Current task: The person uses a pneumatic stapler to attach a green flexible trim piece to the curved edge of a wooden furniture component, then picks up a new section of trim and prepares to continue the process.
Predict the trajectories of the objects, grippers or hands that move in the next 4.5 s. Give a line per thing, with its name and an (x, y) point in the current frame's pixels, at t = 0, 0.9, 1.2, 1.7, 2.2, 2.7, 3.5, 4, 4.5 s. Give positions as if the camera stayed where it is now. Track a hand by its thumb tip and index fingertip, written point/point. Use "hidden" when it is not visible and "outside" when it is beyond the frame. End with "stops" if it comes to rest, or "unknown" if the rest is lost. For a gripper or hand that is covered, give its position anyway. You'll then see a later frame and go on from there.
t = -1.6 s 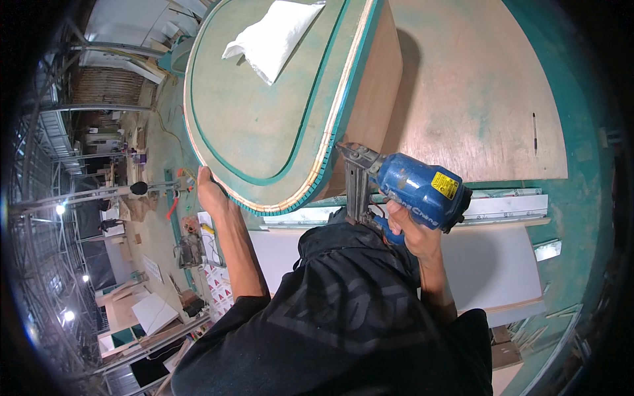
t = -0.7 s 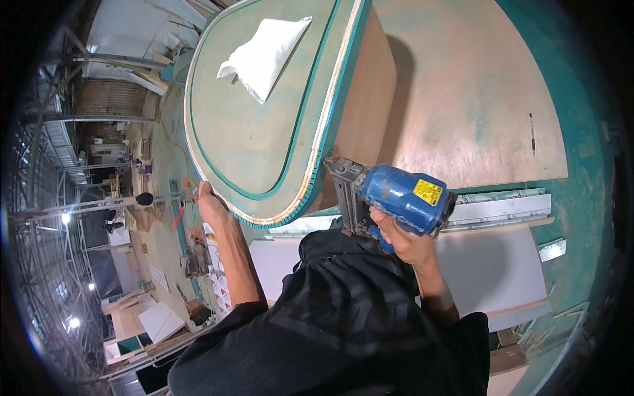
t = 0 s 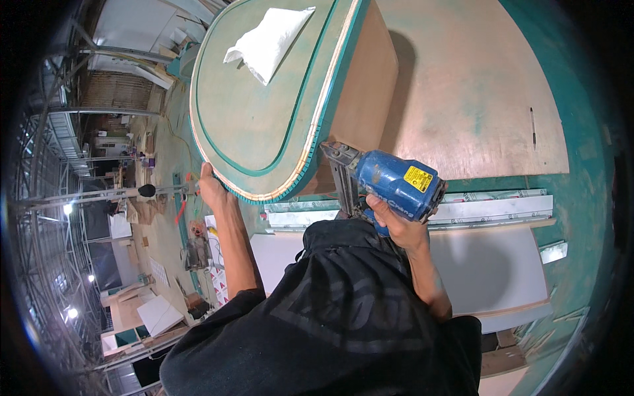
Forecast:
blue pneumatic stapler: (383, 184) (384, 194) (385, 197) (380, 204) (379, 207) (382, 208) (389, 208) (388, 206) (380, 205)
green slotted flexible trim strip: (305, 176) (310, 188) (311, 190) (310, 186) (310, 186) (313, 188) (314, 190) (318, 187) (314, 184)
right hand: (366, 204)/(371, 187) (367, 212)/(373, 209) (368, 215)/(373, 214) (362, 224)/(369, 220) (362, 228)/(362, 220) (364, 227)/(370, 223) (372, 227)/(375, 222) (369, 222)/(373, 214) (362, 226)/(369, 218)

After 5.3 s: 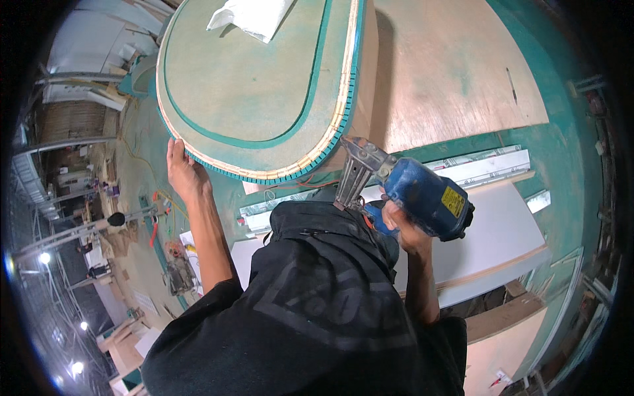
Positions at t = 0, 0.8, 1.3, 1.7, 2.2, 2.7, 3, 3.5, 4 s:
blue pneumatic stapler: (406, 190) (405, 191) (398, 200) (392, 199) (389, 207) (382, 209) (375, 217) (372, 212) (375, 226)
green slotted flexible trim strip: (330, 148) (330, 147) (329, 145) (326, 145) (327, 147) (325, 144) (331, 138) (335, 131) (351, 138)
left hand: (180, 139)/(174, 135) (179, 139)/(175, 134) (177, 135)/(171, 130) (176, 133)/(172, 128) (177, 135)/(173, 128) (176, 133)/(172, 126) stops
right hand: (385, 205)/(384, 189) (383, 204)/(381, 190) (381, 213)/(377, 198) (373, 211)/(370, 197) (359, 222)/(369, 206) (355, 225)/(370, 203) (357, 224)/(360, 225) (351, 220)/(353, 229) (347, 236)/(354, 218)

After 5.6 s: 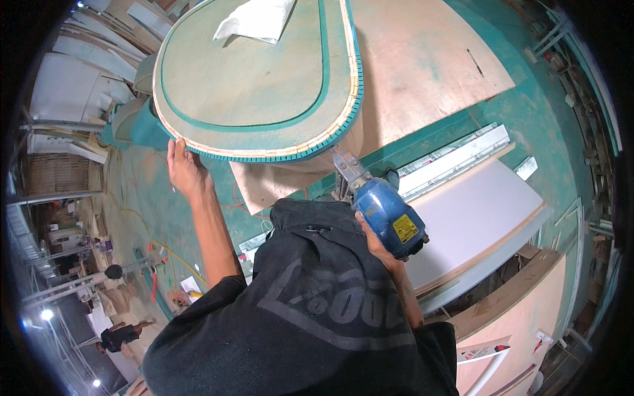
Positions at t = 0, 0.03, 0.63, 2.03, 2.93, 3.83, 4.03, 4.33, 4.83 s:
blue pneumatic stapler: (374, 202) (375, 202) (375, 202) (368, 206) (367, 209) stops
green slotted flexible trim strip: (346, 129) (346, 128) (346, 128) (359, 118) (360, 120) stops
right hand: (357, 222)/(364, 217) (357, 222)/(364, 217) (358, 217)/(362, 215) (347, 227)/(353, 218) (352, 230)/(350, 212) (355, 229)/(354, 213) (354, 229)/(353, 214) (354, 229)/(352, 214) (357, 226)/(347, 213)

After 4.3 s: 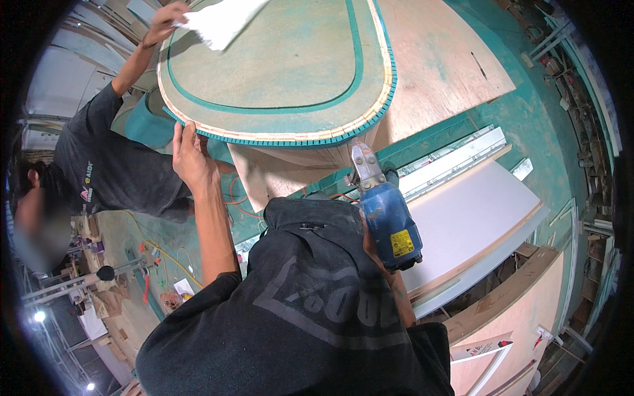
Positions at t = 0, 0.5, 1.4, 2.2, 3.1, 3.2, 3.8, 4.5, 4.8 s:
blue pneumatic stapler: (380, 208) (378, 208) (385, 203) (356, 212) (352, 212) (352, 213) (350, 215) (334, 217) (333, 217)
left hand: (190, 121)/(181, 120) (189, 125)/(178, 124) (190, 121)/(179, 120) (186, 123)/(191, 117) (185, 124)/(191, 120) stops
right hand: (364, 226)/(363, 210) (369, 221)/(360, 208) (369, 210)/(367, 200) (355, 213)/(341, 205) (351, 218)/(333, 211) (353, 217)/(335, 211) (359, 221)/(336, 205) (339, 221)/(318, 209) (338, 221)/(317, 208)

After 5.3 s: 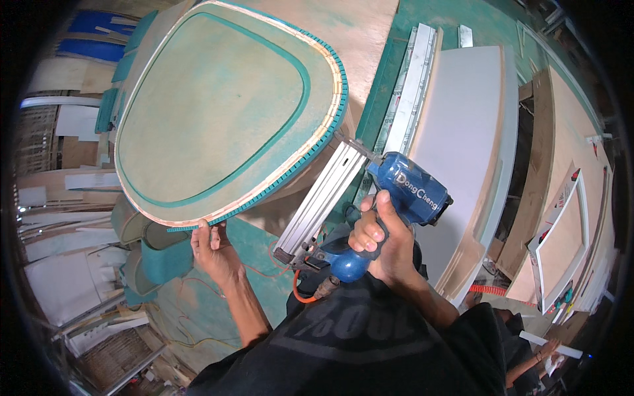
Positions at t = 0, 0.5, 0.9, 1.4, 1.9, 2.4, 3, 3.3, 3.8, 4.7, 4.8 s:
blue pneumatic stapler: (381, 194) (392, 198) (377, 199) (374, 200) (372, 205) (370, 214) (356, 214) (357, 210) (352, 214) stops
green slotted flexible trim strip: (346, 89) (341, 80) (343, 76) (347, 79) (354, 77) (351, 73) (346, 75) (347, 77) (350, 79) (350, 74) (348, 72)
left hand: (196, 223)/(205, 219) (198, 219)/(203, 219) (197, 217)/(204, 218) (198, 216)/(204, 219) (202, 218)/(206, 224) (202, 211)/(205, 216) (196, 218)/(200, 217) (200, 217)/(199, 220) (200, 215)/(203, 218) stops
right hand: (387, 191)/(359, 197) (403, 196)/(376, 199) (385, 195)/(361, 197) (380, 197)/(355, 196) (380, 201)/(352, 203) (382, 206)/(357, 208) (368, 214)/(338, 209) (369, 209)/(336, 206) (364, 215)/(335, 207) (355, 214)/(333, 213) (361, 212)/(337, 211)

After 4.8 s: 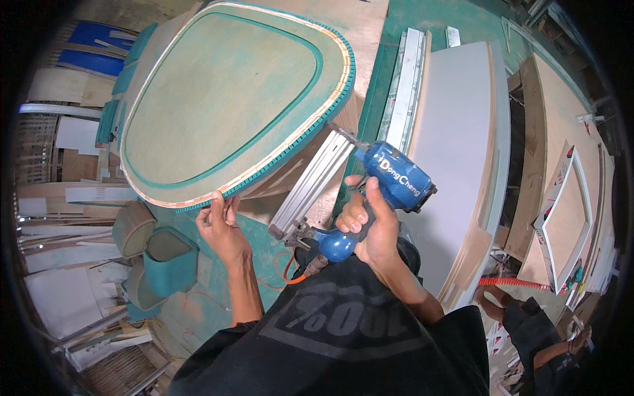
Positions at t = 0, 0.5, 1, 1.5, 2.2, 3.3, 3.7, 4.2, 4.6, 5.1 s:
blue pneumatic stapler: (366, 180) (370, 178) (365, 182) (364, 187) (357, 189) (354, 192) stops
green slotted flexible trim strip: (353, 61) (355, 63) (357, 65) (356, 62) (358, 63) (362, 63) (360, 57) (364, 57) (368, 57) (370, 56)
left hand: (215, 196)/(213, 203) (215, 195)/(214, 201) (213, 197)/(213, 205) (215, 195)/(214, 203) (216, 193)/(214, 203) (218, 196)/(217, 203) (219, 189)/(217, 200) (226, 188)/(220, 198) stops
right hand: (377, 179)/(352, 182) (378, 174)/(353, 177) (374, 179)/(349, 180) (376, 183)/(344, 183) (368, 185)/(340, 186) (359, 192)/(336, 192) (369, 187)/(340, 188) (367, 189)/(339, 191) (370, 193)/(340, 192) (372, 194)/(341, 191)

